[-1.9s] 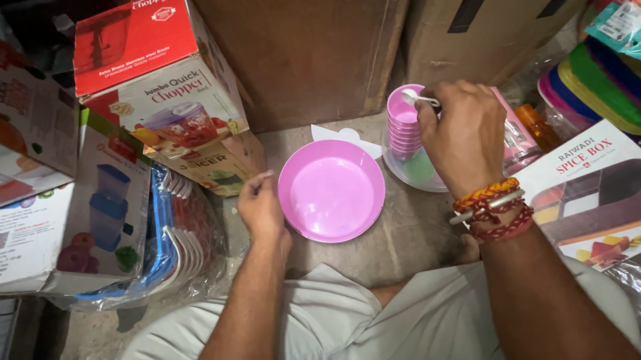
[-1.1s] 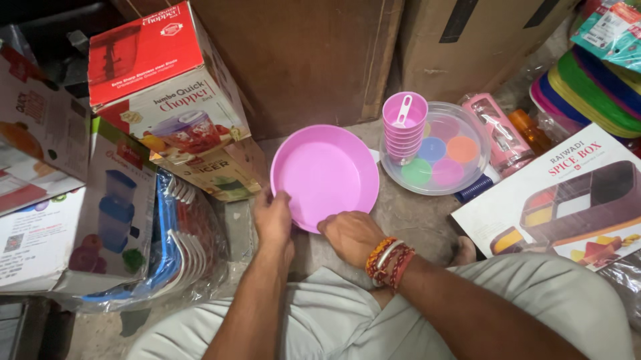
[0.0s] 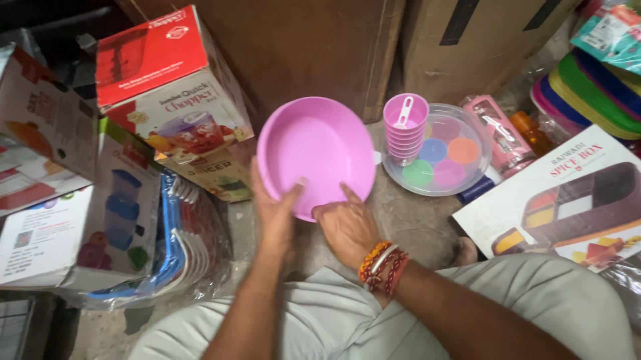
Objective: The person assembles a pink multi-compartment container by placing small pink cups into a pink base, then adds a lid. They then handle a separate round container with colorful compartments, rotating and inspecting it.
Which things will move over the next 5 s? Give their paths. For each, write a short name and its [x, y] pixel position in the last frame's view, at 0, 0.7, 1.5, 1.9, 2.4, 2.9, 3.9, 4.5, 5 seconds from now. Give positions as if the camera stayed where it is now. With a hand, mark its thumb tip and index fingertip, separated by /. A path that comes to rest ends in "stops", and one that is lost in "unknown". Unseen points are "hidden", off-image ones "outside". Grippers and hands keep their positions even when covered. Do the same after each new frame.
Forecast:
pink round container base: [317, 158] [327, 179] [323, 181] [312, 175] [317, 175] [319, 190] [314, 189] [325, 184] [318, 180]
left hand: [296, 182]/[264, 157] [273, 175]/[279, 167] [291, 173]/[281, 162] [269, 171]/[266, 159] [274, 169]/[273, 159] [267, 163]/[275, 166] [247, 179]/[272, 187] [261, 172]/[280, 169] [256, 178]/[276, 179]
right hand: [328, 221]/[325, 224] [285, 233]/[281, 215] [334, 190]/[317, 186] [340, 238]/[320, 214] [302, 228]/[296, 205] [334, 229]/[327, 206] [329, 174]/[341, 138] [369, 159]/[364, 160] [279, 268]/[280, 217]

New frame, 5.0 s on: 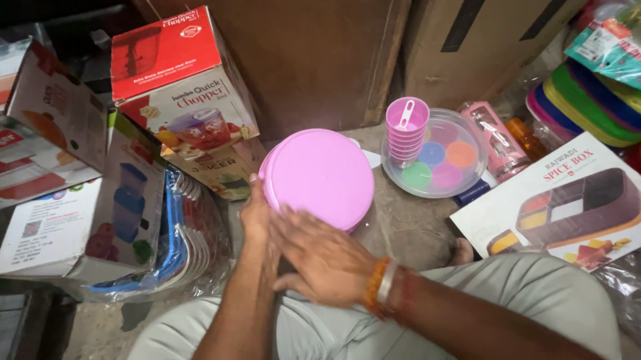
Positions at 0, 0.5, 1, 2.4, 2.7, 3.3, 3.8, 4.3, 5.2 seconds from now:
pink round container base: [317, 180] [333, 202] [320, 178] [320, 184] [323, 186] stops
small white spoon: [406, 114] [406, 114] [406, 114] [406, 114] [406, 115] [408, 116] [388, 114] [313, 148] [279, 144]
stack of small pink cups: [407, 124] [407, 124] [407, 124] [407, 124] [396, 121] [408, 126] [390, 126] [318, 159] [283, 152]
left hand: [257, 177]/[276, 178] [276, 174]/[295, 177] [263, 172]/[283, 171] [346, 225]/[352, 219] [357, 230]/[356, 214] [354, 208]/[349, 197] [351, 193]/[331, 165] [342, 194]/[308, 148] [312, 177]/[270, 148]
right hand: [280, 264]/[282, 215] [289, 177]/[291, 140] [296, 265]/[290, 208] [355, 192]/[365, 170] [384, 134]/[395, 110] [383, 164]/[439, 101] [374, 165]/[397, 123] [331, 200]/[336, 138] [322, 226]/[322, 184]

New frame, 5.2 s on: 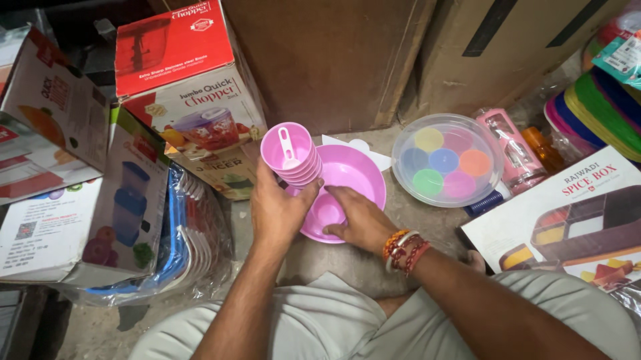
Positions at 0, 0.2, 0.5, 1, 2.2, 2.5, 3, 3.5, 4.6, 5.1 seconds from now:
small white spoon: [287, 146] [285, 147] [293, 146] [284, 143] [305, 156] [302, 151] [298, 165] [302, 166] [280, 156] [289, 156]
stack of small pink cups: [291, 154] [289, 155] [298, 155] [290, 151] [310, 164] [306, 158] [300, 168] [305, 170] [282, 159] [292, 157]
small pink cup: hidden hidden hidden [340, 185] hidden hidden [358, 214] stops
small pink cup: hidden hidden hidden hidden hidden [340, 185] [360, 185] hidden [367, 181] [367, 181]
left hand: [320, 181]/[278, 149] [318, 180]/[276, 149] [328, 182]/[286, 148] [326, 176]/[284, 149] [336, 190]/[301, 159] [331, 182]/[297, 156] [325, 186]/[287, 154] [331, 184]/[296, 159] [309, 172]/[267, 148] [314, 168]/[285, 148]
right hand: [327, 231]/[329, 186] [328, 235]/[325, 193] [325, 202]/[334, 144] [344, 207]/[342, 157] [328, 201]/[329, 149] [334, 206]/[339, 152] [366, 202]/[353, 164] [345, 202]/[339, 159] [295, 212]/[308, 164] [306, 192]/[315, 145]

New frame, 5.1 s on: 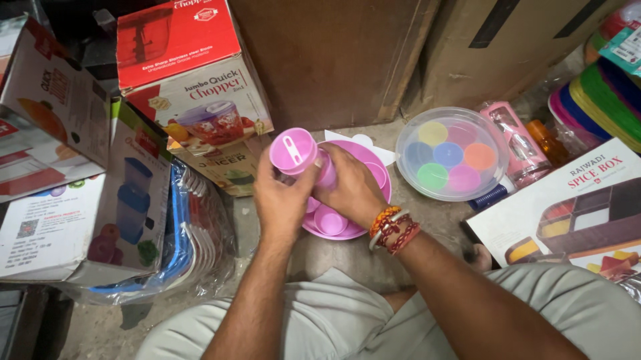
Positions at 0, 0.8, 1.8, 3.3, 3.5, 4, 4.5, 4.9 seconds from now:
clear round lid: [453, 153] [453, 153] [453, 153] [453, 153] [453, 153] [453, 152] [453, 151] [447, 97]
small white spoon: [292, 151] [291, 157] [303, 159] [337, 186] stops
stack of small pink cups: [294, 152] [291, 158] [305, 159] [335, 186] stops
left hand: [318, 163]/[288, 143] [310, 172]/[273, 146] [326, 171]/[289, 146] [296, 187]/[286, 171] [295, 189]/[285, 175] [295, 185]/[284, 175] [293, 183]/[286, 179] [310, 175]/[313, 174]
right hand: [309, 188]/[318, 139] [304, 170]/[320, 125] [333, 165]/[347, 117] [323, 203]/[329, 157] [319, 223]/[325, 175] [388, 169]/[390, 164] [410, 169]/[413, 158] [464, 104]/[466, 89]

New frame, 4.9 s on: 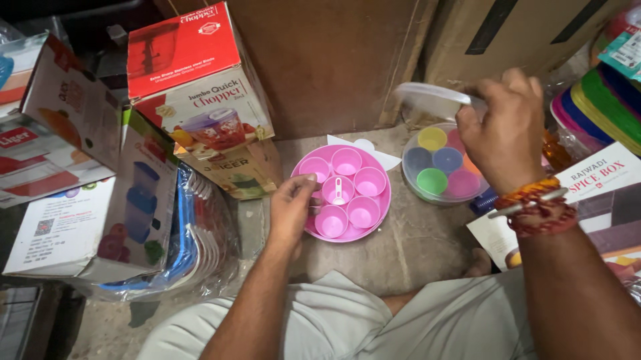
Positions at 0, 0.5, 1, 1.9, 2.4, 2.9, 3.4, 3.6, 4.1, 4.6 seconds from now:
pink round container base: [342, 193] [342, 193] [342, 193] [339, 194] [339, 194] [345, 181] [351, 180] [343, 191] [347, 189] [353, 208]
clear round lid: [446, 102] [339, 175] [336, 185] [339, 190] [339, 191] [344, 169] [351, 167] [342, 179] [347, 187] [354, 209]
small white spoon: [339, 190] [339, 190] [339, 190] [339, 190] [338, 190] [341, 168] [346, 165] [334, 180] [341, 183] [350, 204]
stack of small pink cups: [339, 190] [339, 190] [339, 190] [339, 190] [338, 190] [343, 168] [348, 165] [340, 177] [343, 180] [351, 203]
small pink cup: [332, 221] [332, 221] [332, 221] [332, 221] [331, 220] [351, 186] [369, 181] [370, 188] [384, 184] [392, 189]
small pink cup: [364, 212] [364, 212] [364, 212] [364, 212] [363, 212] [375, 167] [382, 160] [376, 164] [370, 154] [361, 163]
small pink cup: [370, 182] [370, 182] [370, 182] [370, 182] [371, 181] [364, 149] [364, 144] [349, 153] [334, 152] [323, 177]
small pink cup: [312, 200] [312, 200] [312, 200] [312, 200] [308, 199] [321, 187] [333, 186] [330, 201] [355, 214] [385, 231]
small pink cup: [314, 170] [314, 170] [314, 170] [314, 170] [315, 170] [313, 169] [317, 169] [307, 188] [315, 208] [345, 245]
small pink cup: [346, 161] [346, 161] [346, 161] [346, 161] [346, 161] [332, 151] [331, 150] [316, 164] [308, 177] [313, 218]
left hand: [312, 179]/[316, 178] [293, 183]/[298, 175] [292, 192]/[279, 188] [302, 203]/[285, 190] [306, 206]/[295, 196] [308, 189]/[312, 202] [305, 177]/[313, 195] [292, 174]/[315, 183] [284, 168]/[311, 175] [294, 170]/[314, 174]
right hand: [462, 109]/[465, 94] [398, 161]/[384, 149] [381, 184]/[378, 162] [380, 194]/[390, 173] [374, 200]/[383, 194] [383, 163]/[390, 158] [389, 161]/[386, 153] [384, 164]/[376, 159] [380, 161]/[373, 155] [386, 158]/[371, 160]

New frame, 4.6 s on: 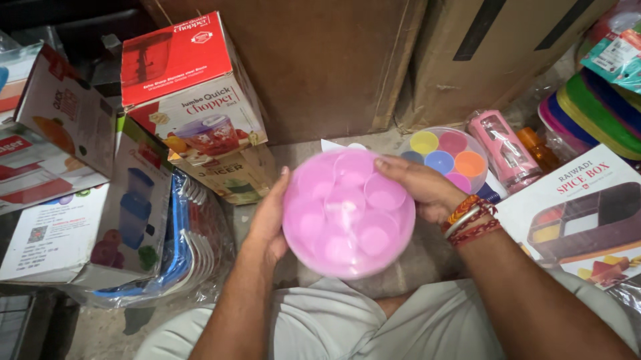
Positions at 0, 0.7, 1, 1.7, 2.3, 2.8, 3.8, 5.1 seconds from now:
pink round container base: [348, 212] [350, 225] [354, 218] [353, 192] [357, 189] [352, 187] [339, 191] [332, 195]
clear round lid: [349, 213] [350, 226] [356, 218] [360, 187] [365, 184] [346, 219] hidden hidden
small white spoon: [344, 208] [345, 226] hidden hidden hidden hidden hidden hidden
stack of small pink cups: [346, 207] [347, 221] hidden hidden hidden hidden hidden hidden
small pink cup: [354, 167] [344, 182] hidden hidden hidden hidden hidden hidden
small pink cup: [316, 181] [310, 202] hidden hidden hidden hidden hidden hidden
small pink cup: [340, 249] [348, 262] hidden hidden hidden hidden hidden hidden
small pink cup: [307, 222] [310, 243] hidden hidden hidden hidden hidden hidden
left hand: [288, 175]/[308, 179] [304, 183]/[316, 185] [307, 182]/[319, 180] [305, 195]/[297, 181] [302, 190]/[312, 190] [334, 215]/[307, 162] [317, 188]/[295, 180] [305, 180]/[300, 178]
right hand: [379, 162]/[365, 164] [375, 162]/[364, 170] [334, 210]/[347, 168] [345, 231]/[334, 178] [337, 227]/[336, 169] [348, 220]/[322, 182] [346, 173]/[367, 124] [331, 212]/[341, 162]

